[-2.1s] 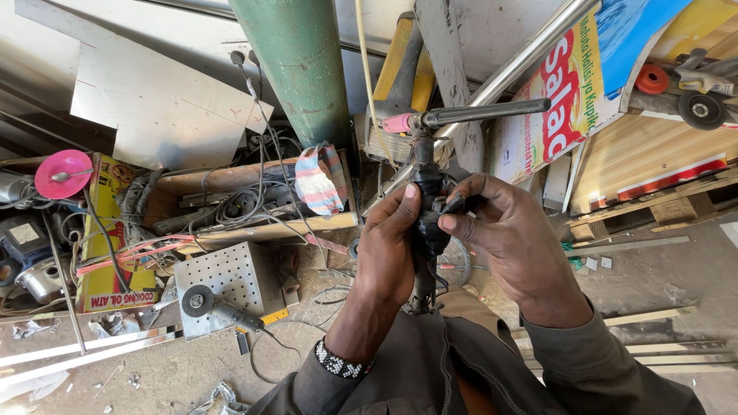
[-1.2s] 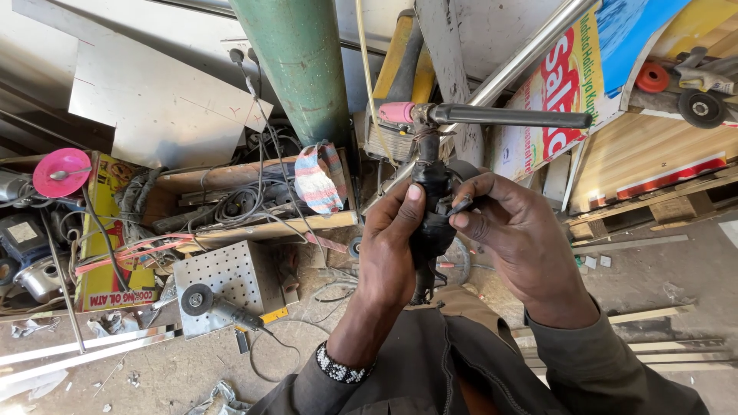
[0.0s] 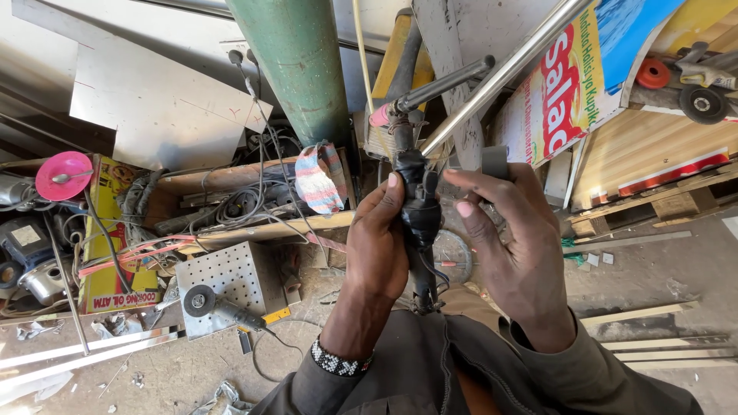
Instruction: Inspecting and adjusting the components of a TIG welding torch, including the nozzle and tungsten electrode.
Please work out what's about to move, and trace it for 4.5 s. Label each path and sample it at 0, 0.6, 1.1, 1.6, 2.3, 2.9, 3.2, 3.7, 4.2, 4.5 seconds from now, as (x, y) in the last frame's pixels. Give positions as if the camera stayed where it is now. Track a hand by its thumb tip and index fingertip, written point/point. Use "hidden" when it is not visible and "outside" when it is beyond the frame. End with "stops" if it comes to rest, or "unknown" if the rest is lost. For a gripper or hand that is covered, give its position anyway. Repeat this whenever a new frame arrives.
black TIG welding torch with pink nozzle: (412, 171) (412, 172) (418, 172) (440, 173) (439, 173) (479, 162) (497, 197) (499, 210) (513, 239) (518, 249)
roll of black electrical tape: (489, 168) (480, 174) (484, 170) (492, 180) (489, 184) (539, 170) (554, 156) (549, 156) (549, 165) (558, 174)
left hand: (395, 178)/(423, 186) (394, 177)/(423, 185) (400, 175)/(427, 198) (420, 176)/(453, 188) (421, 176)/(456, 184) (481, 187)/(474, 157) (510, 232)/(483, 184) (516, 239)/(492, 190) (518, 248)/(496, 218) (523, 254)/(503, 227)
right hand: (465, 204)/(451, 174) (454, 206)/(438, 181) (461, 202)/(442, 183) (467, 207)/(460, 179) (466, 206)/(462, 180) (512, 219)/(544, 158) (510, 234)/(567, 169) (516, 235)/(555, 172) (547, 234)/(530, 193) (569, 218)/(532, 206)

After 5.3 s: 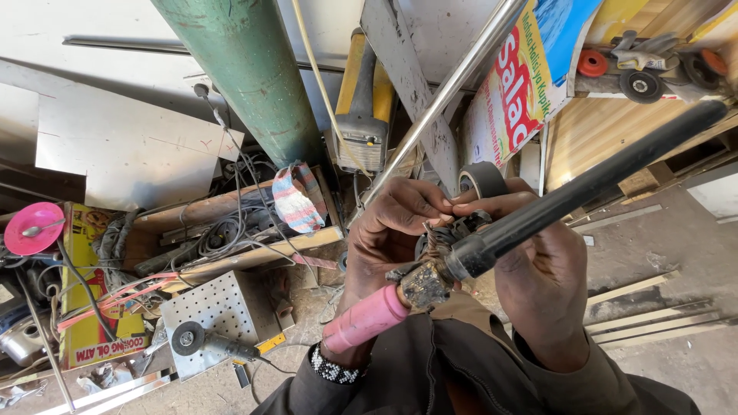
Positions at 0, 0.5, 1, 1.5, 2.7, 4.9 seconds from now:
black TIG welding torch with pink nozzle: (438, 254) (440, 250) (429, 232) (426, 222) (367, 158) outside
roll of black electrical tape: (482, 182) (492, 189) (489, 191) hidden (435, 201) hidden
left hand: (455, 285)/(425, 236) (454, 289)/(423, 236) (444, 268)/(428, 215) (442, 259)/(435, 191) (354, 170)/(365, 147) (563, 19)/(526, 13)
right hand: (496, 237)/(466, 213) (472, 241)/(469, 215) (467, 238)/(461, 215) (480, 217)/(474, 199) (418, 219)/(417, 196) unknown

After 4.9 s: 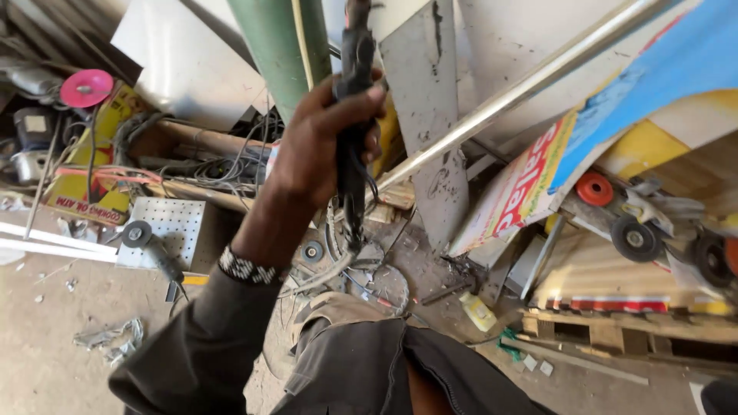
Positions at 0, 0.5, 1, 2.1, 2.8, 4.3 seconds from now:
black TIG welding torch with pink nozzle: (357, 58) (376, 37) (332, 76) (210, 144) (202, 166) (173, 212)
left hand: (378, 103)/(381, 86) (398, 75)/(401, 60) (341, 121)/(358, 101) (192, 195)/(225, 185) (175, 226)/(212, 207) (117, 269)/(190, 246)

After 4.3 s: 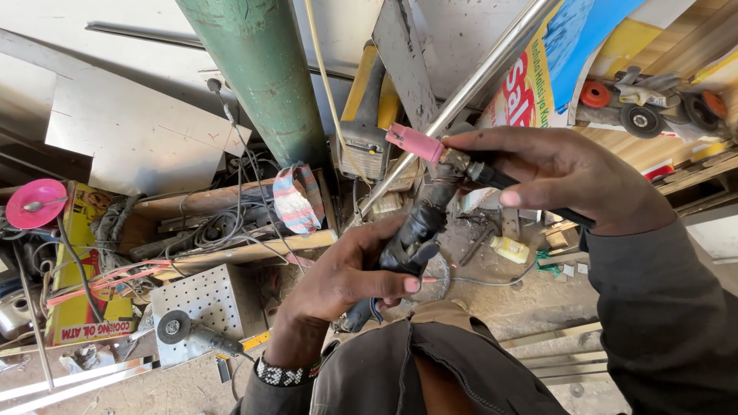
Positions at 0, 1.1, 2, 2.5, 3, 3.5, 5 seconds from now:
black TIG welding torch with pink nozzle: (427, 219) (410, 198) (404, 198) (408, 206) (416, 209) (422, 212) (425, 202)
roll of black electrical tape: hidden (537, 114) (546, 148) (576, 142) (541, 158) (522, 167) (508, 120)
left hand: (417, 289)/(440, 248) (406, 209)/(438, 228) (387, 212)/(433, 220) (404, 219)/(433, 237) (423, 238)/(421, 240) (441, 244)/(410, 237) (441, 235)/(441, 217)
right hand: (506, 199)/(462, 142) (524, 142)/(513, 115) (545, 160)/(531, 147) (546, 157)/(550, 132) (515, 174)/(506, 166) (505, 205)/(483, 185) (483, 163)/(479, 147)

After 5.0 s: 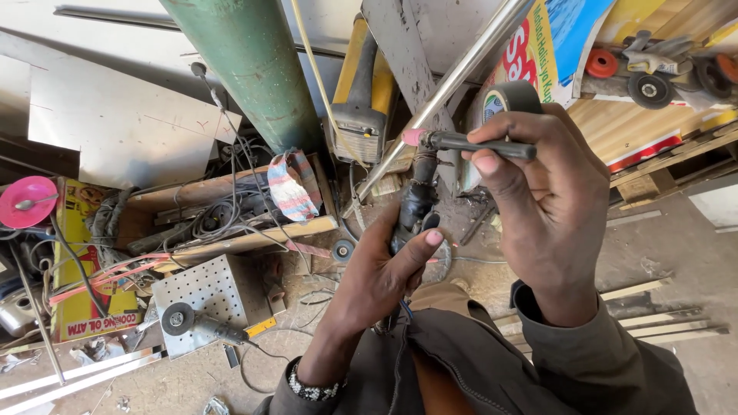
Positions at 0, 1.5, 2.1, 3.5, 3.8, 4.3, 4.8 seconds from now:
black TIG welding torch with pink nozzle: (420, 197) (327, 172) (326, 178) (311, 182) (310, 185) (304, 193) (348, 166)
roll of black electrical tape: (511, 106) hidden hidden hidden hidden hidden (370, 256)
left hand: (438, 232)/(438, 209) (263, 146)/(266, 101) (263, 141)/(265, 107) (233, 133)/(290, 147) (235, 129)/(277, 156) (228, 142)/(264, 170) (274, 175)/(298, 167)
right hand: (482, 156)/(477, 136) (373, 257)/(387, 262) (386, 253)/(401, 254) (372, 266)/(387, 265) (373, 271)/(382, 271) (362, 283)/(369, 280) (365, 269)/(356, 245)

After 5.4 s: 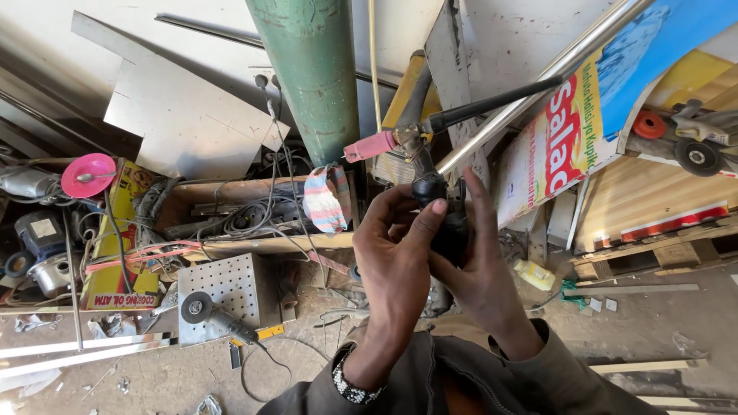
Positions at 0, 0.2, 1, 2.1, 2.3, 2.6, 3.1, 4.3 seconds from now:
right hand: (421, 251)/(470, 168) (424, 245)/(462, 173) (428, 247)/(457, 176) stops

